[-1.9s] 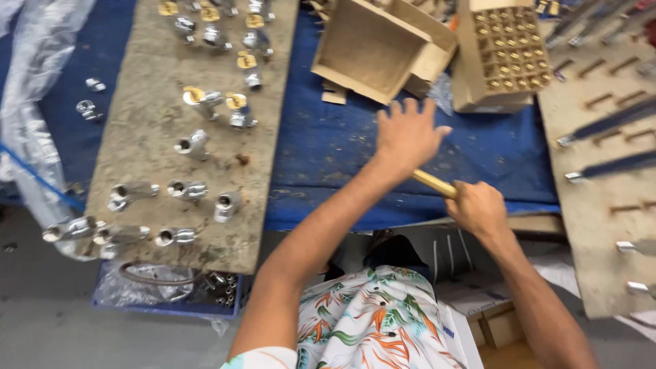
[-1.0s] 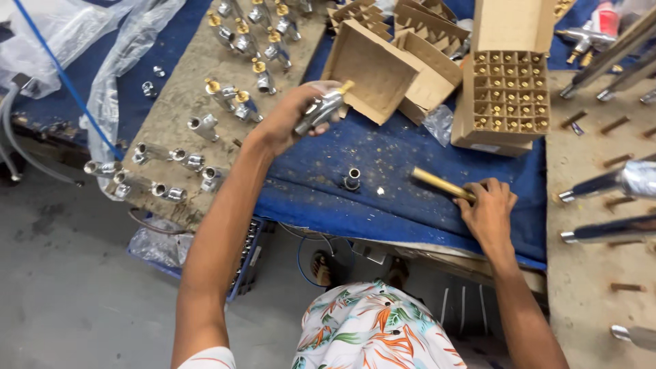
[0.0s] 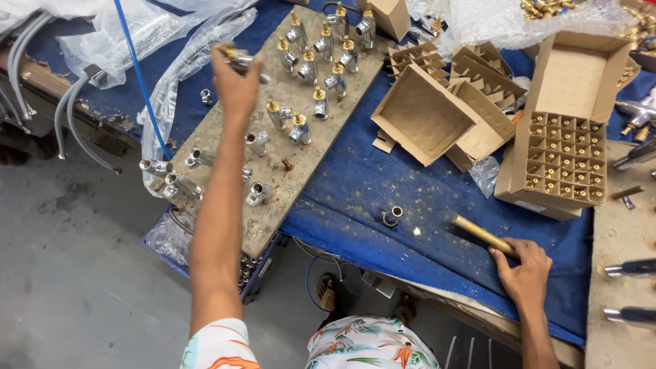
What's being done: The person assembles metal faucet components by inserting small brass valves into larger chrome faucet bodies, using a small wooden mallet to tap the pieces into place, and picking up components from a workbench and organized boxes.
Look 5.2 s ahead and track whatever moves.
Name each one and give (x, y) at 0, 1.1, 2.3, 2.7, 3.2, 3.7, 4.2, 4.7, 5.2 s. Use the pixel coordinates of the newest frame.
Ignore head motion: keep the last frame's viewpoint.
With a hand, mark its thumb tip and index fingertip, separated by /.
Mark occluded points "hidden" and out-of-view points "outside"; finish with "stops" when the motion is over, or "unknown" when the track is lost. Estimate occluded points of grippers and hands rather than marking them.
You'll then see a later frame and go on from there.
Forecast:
brass rod tool: (494, 241) (493, 265) stops
chrome faucet body with brass valve: (244, 64) (223, 155) (292, 157) stops
chrome faucet body: (256, 142) (252, 138) (420, 276) (330, 281) (342, 271) (389, 263) (394, 271) (394, 282) (384, 225)
small brass valve: hidden hidden hidden (564, 186) (589, 176) (440, 267) (423, 276) (425, 287) (412, 226)
left hand: (264, 57)/(237, 46) (244, 155)/(216, 138) (427, 294)/(428, 249) (332, 265)/(338, 262) (337, 257)/(351, 251) (399, 278)/(402, 248) (408, 294)/(405, 265) (408, 291)/(407, 272) (393, 223)/(395, 218)
right hand: (493, 250)/(504, 242) (262, 149)/(242, 124) (428, 281)/(434, 264) (561, 185)/(568, 179) (615, 186)/(599, 180) (439, 277)/(440, 257) (429, 286)/(428, 272) (421, 283)/(425, 271) (456, 246)/(450, 252)

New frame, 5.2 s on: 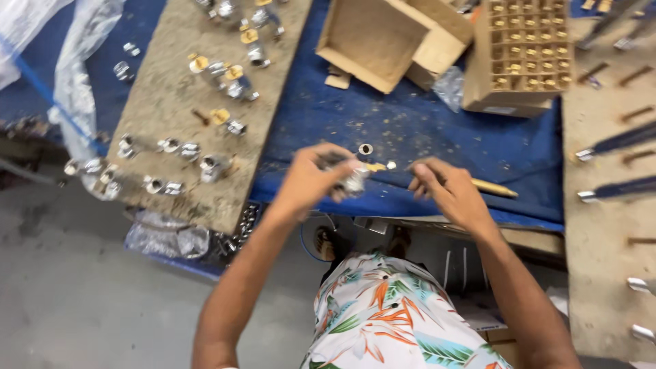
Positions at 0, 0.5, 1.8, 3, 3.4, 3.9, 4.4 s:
brass rod tool: (474, 183) (459, 183) (423, 180) (429, 169) (432, 166) (442, 167) (438, 165)
chrome faucet body: (346, 174) (366, 159) (370, 151) hidden hidden (393, 151) (387, 162)
left hand: (355, 169)/(357, 163) (373, 139)/(365, 137) (394, 121)/(381, 113) (404, 114)/(401, 100) (408, 109)/(405, 104) (406, 119)/(394, 118) (381, 166)/(388, 157)
right hand: (424, 176)/(421, 183) (456, 188)/(467, 187) (407, 181)/(426, 183) (430, 176)/(437, 173) (425, 171)/(432, 170) (426, 182)/(440, 176) (428, 183)/(437, 170)

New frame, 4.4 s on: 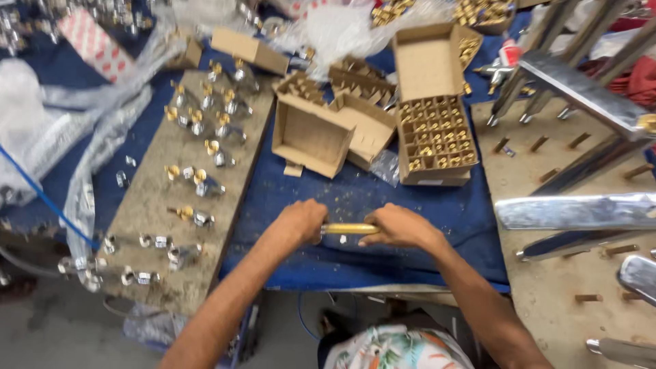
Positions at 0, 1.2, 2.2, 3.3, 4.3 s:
brass rod tool: (364, 229) (313, 249) (377, 210) (375, 212) (373, 221)
chrome faucet body: (322, 230) (265, 225) (120, 199) (172, 204) (164, 201)
chrome faucet body: (155, 242) (155, 242) (155, 242) (155, 242) (151, 270)
left hand: (316, 234)/(323, 225) (287, 220)/(282, 227) (146, 199)/(129, 190) (172, 196)/(172, 191) (145, 275)/(147, 263)
right hand: (359, 247)/(371, 232) (328, 264)/(349, 259) (390, 214)/(404, 204) (389, 213)/(400, 205) (440, 133)/(448, 128)

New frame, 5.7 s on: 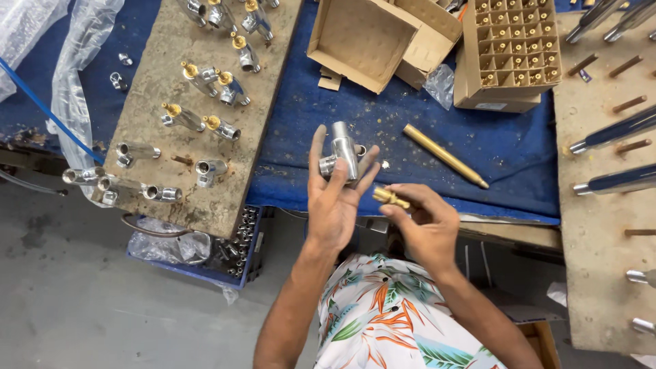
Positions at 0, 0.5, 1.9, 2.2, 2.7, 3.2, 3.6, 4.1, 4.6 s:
brass rod tool: (445, 156) (445, 156) (436, 147) (439, 165) (402, 193) (407, 187) (402, 183) stops
chrome faucet body: (342, 156) (346, 167) (361, 140) (359, 142) (364, 143) (360, 146) (362, 144) hidden hidden
small brass valve: (391, 198) (380, 176) hidden hidden hidden hidden hidden hidden hidden
left hand: (341, 164)/(326, 130) (357, 174)/(333, 163) (370, 152)/(361, 136) (364, 154)/(355, 139) (374, 159)/(366, 129) (367, 155)/(358, 131) (367, 134)/(365, 124) (431, 131)/(415, 120) (430, 123)/(415, 112)
right hand: (385, 208)/(393, 188) (379, 185)/(387, 170) (431, 154)/(442, 148) (442, 158)/(434, 175) (407, 189)/(400, 209) (406, 177)/(405, 197) (402, 172)/(404, 187) (386, 186)/(406, 202) (387, 185)/(410, 201)

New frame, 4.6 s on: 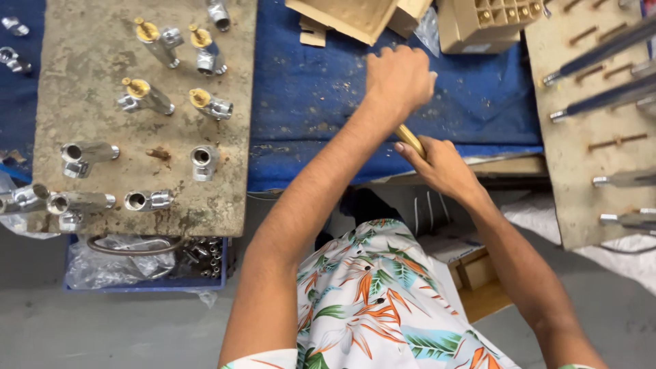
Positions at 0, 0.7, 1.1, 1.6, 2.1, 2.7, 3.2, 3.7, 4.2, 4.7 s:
brass rod tool: (414, 144) (412, 138) (413, 140) (475, 130) (473, 78) (470, 81) (476, 85) stops
chrome faucet body: hidden hidden hidden (357, 111) (395, 94) (88, 89) (68, 112) (144, 147) stops
chrome faucet body: (203, 162) (203, 162) (203, 162) (203, 162) (203, 162) (203, 162) (203, 162) (203, 162) (177, 155) (326, 188)
small brass valve: hidden hidden hidden hidden (453, 74) (33, 79) (26, 102) (132, 141) stops
left hand: (432, 73)/(413, 63) (427, 65)/(421, 50) (415, 70)/(408, 62) (376, 127)/(360, 101) (432, 68)/(429, 76) (103, 78)/(74, 57) (94, 88)/(36, 91) (164, 116)/(90, 103) (202, 146)/(170, 134) (317, 194)/(324, 177)
right hand: (397, 145)/(417, 158) (396, 142)/(416, 154) (396, 144)/(415, 155) (452, 131)/(462, 137) (454, 83)/(463, 80) (460, 97)/(463, 96) (458, 110)/(458, 110) (444, 110)/(443, 110) (438, 105)/(437, 102) (472, 16)/(472, 12)

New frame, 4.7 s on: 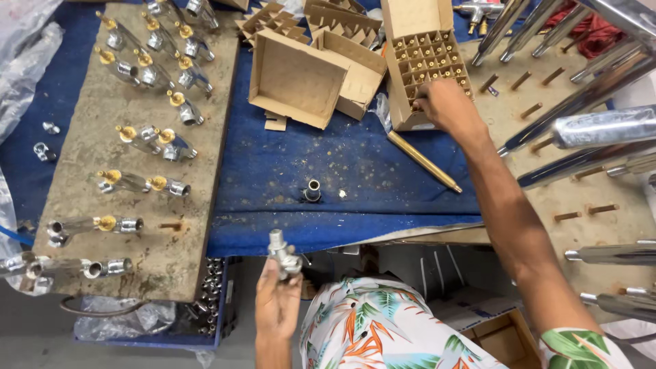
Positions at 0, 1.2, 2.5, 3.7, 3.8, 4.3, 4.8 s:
brass rod tool: (424, 162) (424, 162) (420, 165) (358, 210) (359, 206) (353, 205) (358, 213)
chrome faucet body: (283, 256) (312, 225) (282, 181) (310, 182) (317, 183) (323, 188) hidden
small brass valve: (418, 104) (351, 222) (310, 186) hidden hidden hidden hidden
left hand: (270, 262)/(281, 245) (325, 229)/(312, 216) (300, 179)/(290, 173) (325, 181)/(320, 184) (328, 182)/(321, 186) (357, 142)/(344, 140) (378, 169)/(358, 151)
right hand: (417, 104)/(418, 100) (346, 228)/(348, 221) (406, 175)/(416, 166) (359, 207)/(367, 221) (357, 204)/(363, 214) (352, 201)/(358, 210) (343, 216)/(366, 220)

